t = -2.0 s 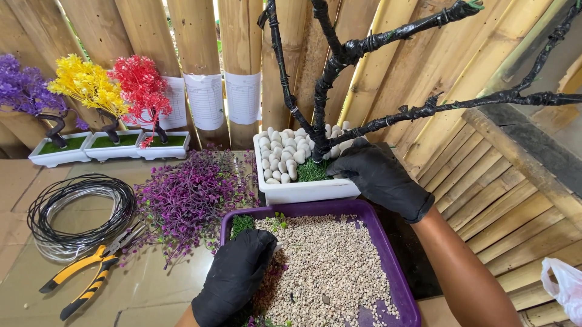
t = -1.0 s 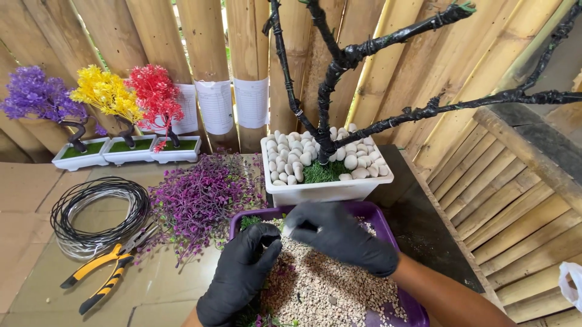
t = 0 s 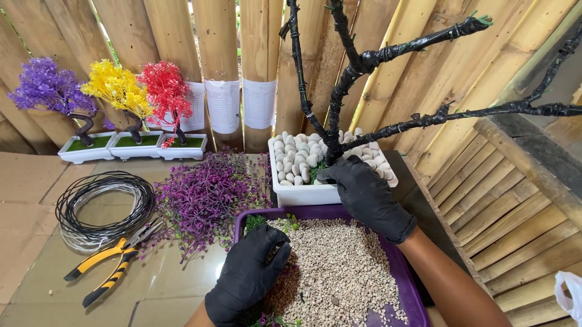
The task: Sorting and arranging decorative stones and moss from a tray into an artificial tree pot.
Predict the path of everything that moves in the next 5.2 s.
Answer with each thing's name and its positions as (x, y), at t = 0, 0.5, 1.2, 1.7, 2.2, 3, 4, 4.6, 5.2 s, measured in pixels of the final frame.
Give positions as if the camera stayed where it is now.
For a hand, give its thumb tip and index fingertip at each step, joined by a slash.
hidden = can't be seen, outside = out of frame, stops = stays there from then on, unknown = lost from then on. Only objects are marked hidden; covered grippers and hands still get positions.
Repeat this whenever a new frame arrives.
left hand: (287, 247)/(285, 246) (287, 247)/(285, 248) (279, 252)/(301, 237) (297, 252)/(295, 231) (288, 242)/(287, 220) (288, 249)/(273, 232) (290, 247)/(270, 229) (287, 246)/(268, 231) (297, 258)/(297, 233)
right hand: (338, 183)/(318, 175) (336, 187)/(312, 178) (318, 243)/(307, 228) (319, 270)/(305, 234) (319, 250)/(308, 228) (322, 251)/(312, 229) (327, 238)/(315, 231) (327, 243)/(315, 230) (325, 250)/(321, 247)

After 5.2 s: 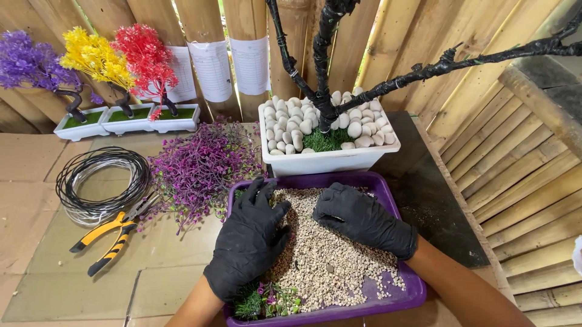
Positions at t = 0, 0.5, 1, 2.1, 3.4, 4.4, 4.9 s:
left hand: (289, 228)/(289, 203) (299, 233)/(294, 210) (291, 234)/(281, 220) (288, 232)/(278, 219) (288, 227)/(293, 216) (287, 221)/(280, 210) (284, 218)/(278, 212)
right hand: (317, 220)/(314, 217) (321, 213)/(310, 202) (306, 218)/(313, 220) (316, 201)/(312, 197) (316, 215)/(313, 218) (309, 208)/(315, 206) (304, 211)/(308, 210)

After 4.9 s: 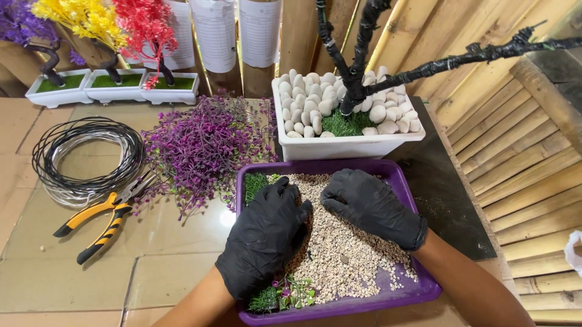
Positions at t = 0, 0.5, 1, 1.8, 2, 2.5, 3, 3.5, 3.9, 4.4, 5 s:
left hand: (303, 208)/(296, 201) (303, 211)/(295, 202) (301, 211)/(295, 208) (311, 233)/(315, 207) (311, 232)/(315, 207) (311, 231)/(321, 191) (311, 230)/(317, 191) (309, 229)/(313, 193) (307, 229)/(307, 198) (305, 225)/(303, 204) (305, 226)/(305, 202)
right hand: (321, 200)/(324, 199) (317, 203)/(326, 204) (356, 189)/(361, 196) (377, 189)/(372, 185) (366, 195)/(363, 187) (454, 159)/(470, 124) (391, 178)/(389, 178) (458, 152)/(451, 158) (387, 174)/(377, 159) (356, 185)/(336, 179) (345, 176)/(348, 174)

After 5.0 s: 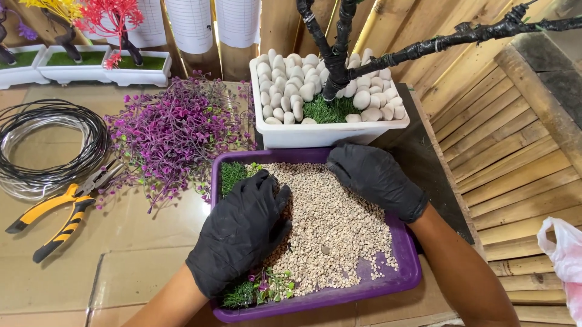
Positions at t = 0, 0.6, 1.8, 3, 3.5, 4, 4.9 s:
right hand: (328, 165)/(331, 162) (352, 165)/(353, 166) (312, 179)/(301, 169) (419, 149)/(413, 144) (306, 181)/(305, 179) (300, 171)/(304, 175) (340, 183)/(342, 184)

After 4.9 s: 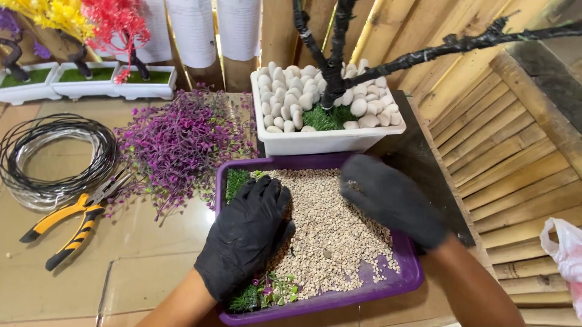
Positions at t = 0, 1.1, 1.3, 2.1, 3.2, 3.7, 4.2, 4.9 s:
right hand: (340, 187)/(343, 188) (325, 175)/(324, 177) (334, 175)/(326, 168) (323, 184)/(317, 176) (330, 181)/(333, 183) (324, 183)/(332, 183) (352, 166)/(358, 178) (325, 189)/(321, 181)

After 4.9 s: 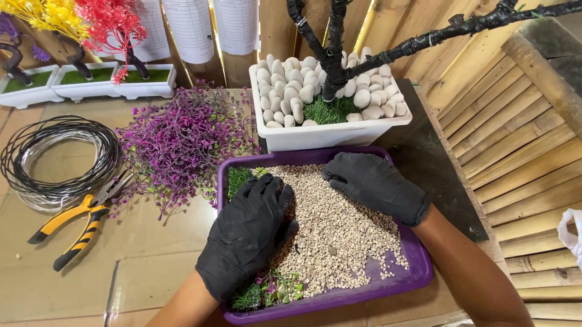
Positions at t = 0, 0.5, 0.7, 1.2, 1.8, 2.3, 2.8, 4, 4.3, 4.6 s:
left hand: (294, 220)/(289, 190) (293, 219)/(288, 189) (293, 219)/(289, 189) (295, 220)/(289, 188) (291, 214)/(278, 184) (291, 214)/(279, 182) (291, 212)/(281, 189) (294, 216)/(278, 198) (289, 209)/(276, 165) (263, 189)/(263, 163)
right hand: (328, 184)/(325, 175) (326, 179)/(329, 179) (324, 181)/(325, 167) (361, 162)/(364, 163) (387, 139)/(392, 149) (350, 164)/(345, 159) (345, 169)/(336, 166) (416, 138)/(412, 134) (407, 147)/(397, 147) (315, 249)/(287, 215)

